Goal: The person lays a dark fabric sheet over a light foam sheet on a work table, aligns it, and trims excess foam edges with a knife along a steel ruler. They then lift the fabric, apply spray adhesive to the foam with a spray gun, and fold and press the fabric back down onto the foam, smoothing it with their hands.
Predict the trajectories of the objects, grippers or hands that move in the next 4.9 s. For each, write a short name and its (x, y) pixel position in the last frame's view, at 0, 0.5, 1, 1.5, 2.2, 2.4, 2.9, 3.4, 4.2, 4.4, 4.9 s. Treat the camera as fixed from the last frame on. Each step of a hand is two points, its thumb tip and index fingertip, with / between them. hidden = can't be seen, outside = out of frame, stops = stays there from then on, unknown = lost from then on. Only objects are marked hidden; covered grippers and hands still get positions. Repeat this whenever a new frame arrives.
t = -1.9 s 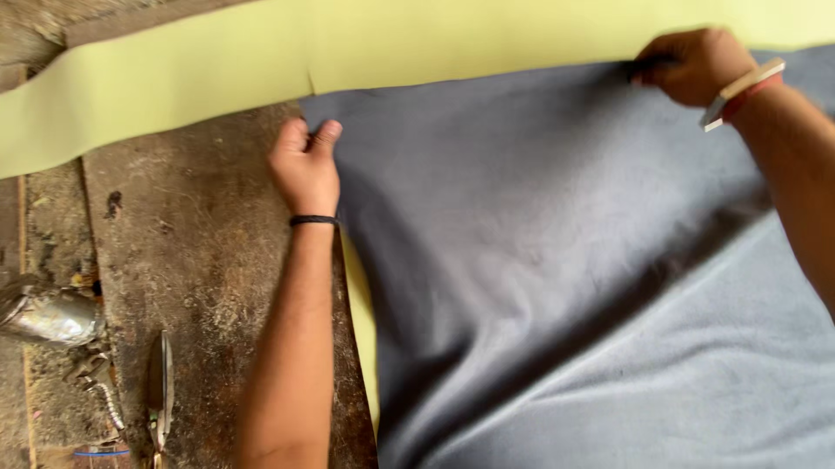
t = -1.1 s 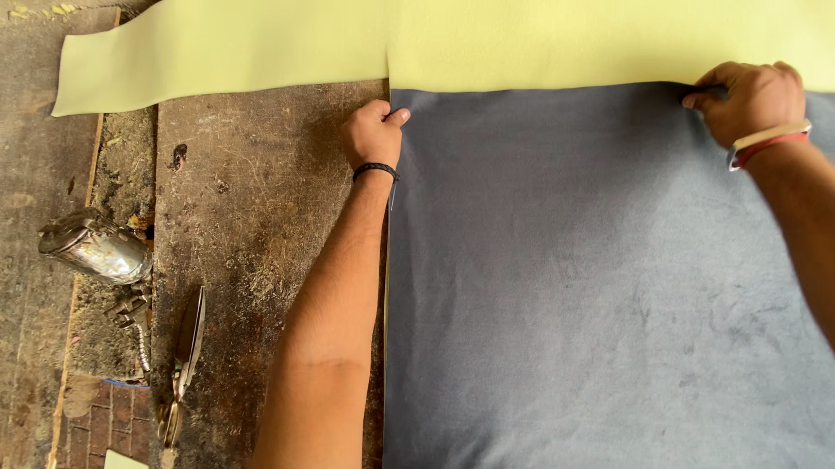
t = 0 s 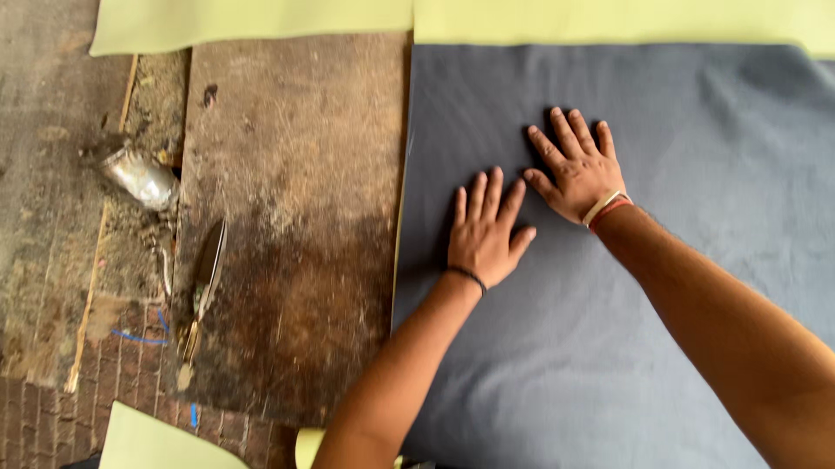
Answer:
dark grey fabric sheet: (639, 261) (639, 261) (639, 261) (619, 261) (632, 250) (654, 255) (572, 207) (548, 209) (684, 276) (676, 268) (658, 259)
left hand: (527, 225)/(510, 176) (481, 409)/(453, 369) (523, 422)/(493, 375) (690, 385)/(691, 330) (828, 456)/outside outside (658, 317)/(650, 295) (638, 315)/(625, 305) outside outside (745, 403)/(729, 356)
right hand: (528, 172)/(534, 124) outside/(554, 428) outside/(793, 458) outside outside outside outside (785, 338)/(778, 335) outside outside outside

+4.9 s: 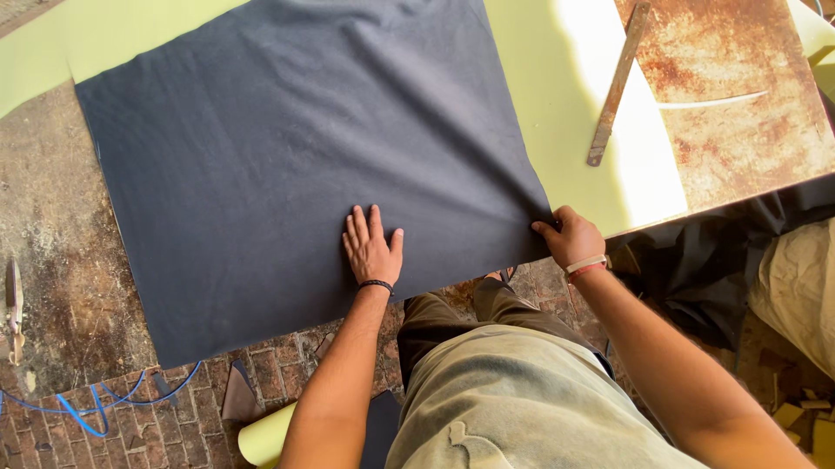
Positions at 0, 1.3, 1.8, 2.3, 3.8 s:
dark grey fabric sheet: (313, 163) (331, 166) (315, 164) (326, 163) (331, 135)
left hand: (401, 232)/(373, 205) (352, 177)/(322, 154) (474, 234)/(462, 194) (392, 196)/(364, 169) (342, 16)/outside
right hand: (534, 226)/(555, 225) (492, 58)/(515, 53) (548, 234)/(565, 233) (521, 148)/(539, 134) (400, 1)/outside

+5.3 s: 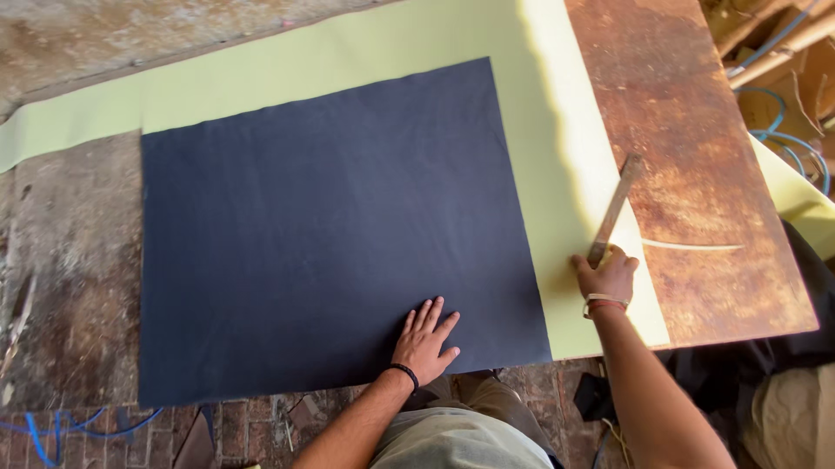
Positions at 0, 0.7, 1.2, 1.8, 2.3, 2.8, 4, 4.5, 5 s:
long flat steel blade: (614, 211) (404, 166) (269, 120) (200, 118) (231, 117) (302, 107) (469, 76) (583, 53) (517, 112)
left hand: (454, 347)/(453, 308) (358, 236)/(351, 205) (203, 147)/(181, 131) (194, 146)/(173, 135) (194, 149)/(174, 137) (241, 150)/(211, 137) (370, 131)/(337, 112) (366, 136)/(335, 116) (464, 130)/(442, 99)
right hand: (575, 260)/(616, 251) (426, 218)/(429, 220) (316, 151)/(318, 148) (243, 109)/(243, 107) (271, 106)/(270, 107) (347, 96)/(341, 96) (513, 62)/(505, 63) (625, 32)/(624, 34) (529, 170)/(534, 149)

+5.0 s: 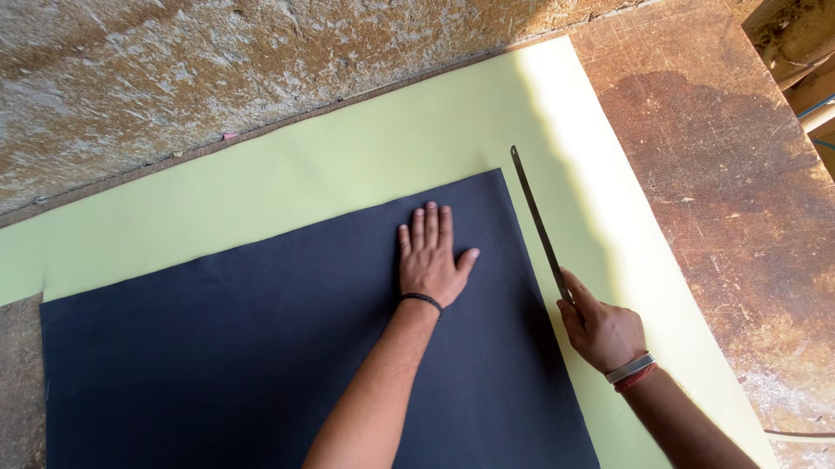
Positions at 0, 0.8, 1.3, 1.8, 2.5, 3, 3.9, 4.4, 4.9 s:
long pale yellow foam offcut: (391, 143) (391, 143) (391, 143) (391, 143) (391, 143) (391, 143) (391, 143) (477, 83) (360, 175)
long flat steel blade: (541, 232) (531, 240) (558, 325) (585, 423) outside outside outside stops
left hand: (467, 246)/(434, 207) (507, 219)/(494, 180) (504, 223)/(491, 183) outside/(520, 425) outside outside (392, 459)/(362, 387) (393, 453)/(357, 363) (344, 336)/(353, 316)
right hand: (565, 302)/(567, 271) (546, 310)/(544, 278) (572, 388)/(567, 352) (593, 465)/(587, 427) outside outside (598, 300)/(626, 271) (715, 68)/(721, 51) (534, 422)/(520, 372)

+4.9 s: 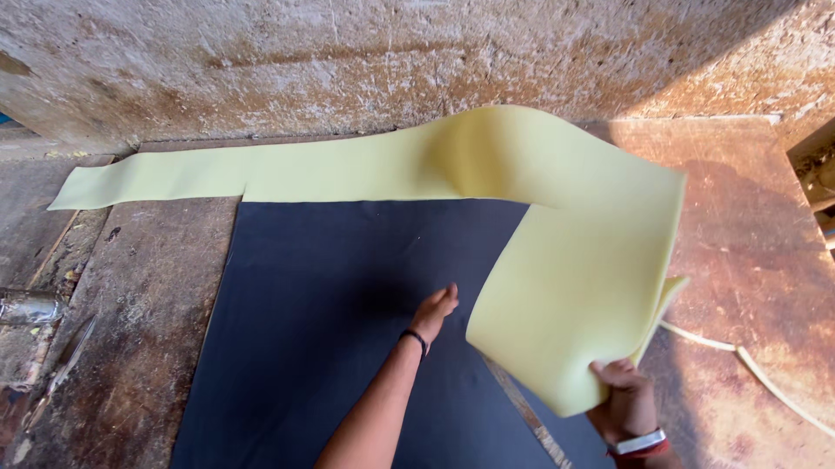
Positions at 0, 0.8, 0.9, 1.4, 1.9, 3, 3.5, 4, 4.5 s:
long pale yellow foam offcut: (535, 176) (423, 227) (397, 225) (204, 439) outside outside outside stops
long flat steel blade: (528, 414) (528, 414) (528, 414) (528, 414) (528, 414) (528, 414) (528, 414) (528, 414) (507, 399)
left hand: (461, 288)/(455, 286) (388, 330)/(392, 305) (360, 364)/(363, 341) outside outside outside outside outside outside/(337, 446)
right hand: (600, 363)/(593, 334) (425, 363)/(424, 337) (373, 356)/(367, 328) outside outside outside outside outside (523, 453)/(548, 428)

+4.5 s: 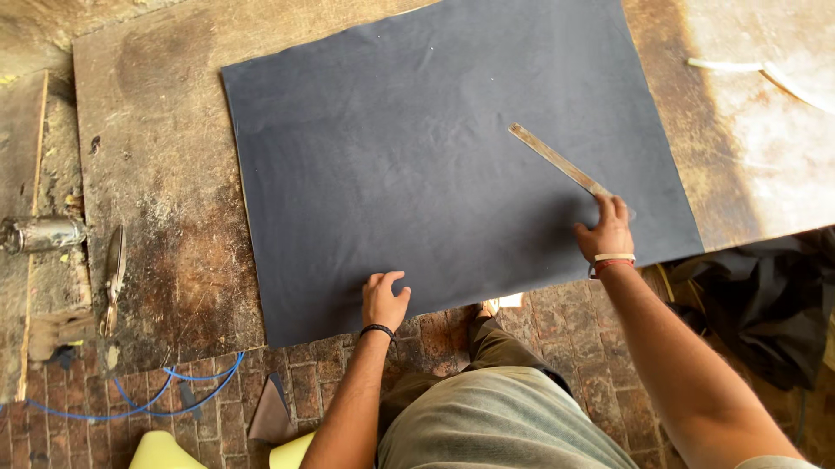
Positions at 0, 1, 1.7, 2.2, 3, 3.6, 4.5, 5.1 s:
dark grey fabric sheet: (457, 169) (457, 169) (454, 161) (543, 136) (498, 123) hidden hidden hidden
long flat steel blade: (564, 165) (527, 126) (422, 169) hidden hidden hidden hidden hidden
metal spray gun with canister: (47, 234) (47, 234) (47, 234) (47, 234) (47, 234) (47, 234) (64, 214) outside
thin blue air hose: (163, 397) (163, 397) (163, 397) (163, 397) (163, 397) (163, 397) (163, 397) (59, 415)
left hand: (407, 290)/(400, 273) (326, 267)/(311, 250) (332, 239)/(320, 226) (479, 203)/(479, 189) (324, 262)/(320, 234) (187, 382)/(163, 348) (45, 390)/(51, 381) (56, 368)/(60, 361)
right hand: (578, 226)/(598, 197) (544, 172)/(549, 172) (487, 226)/(494, 219) (641, 173)/(640, 169) (334, 237)/(322, 248) (174, 328)/(175, 355) (89, 231)/(89, 187) outside

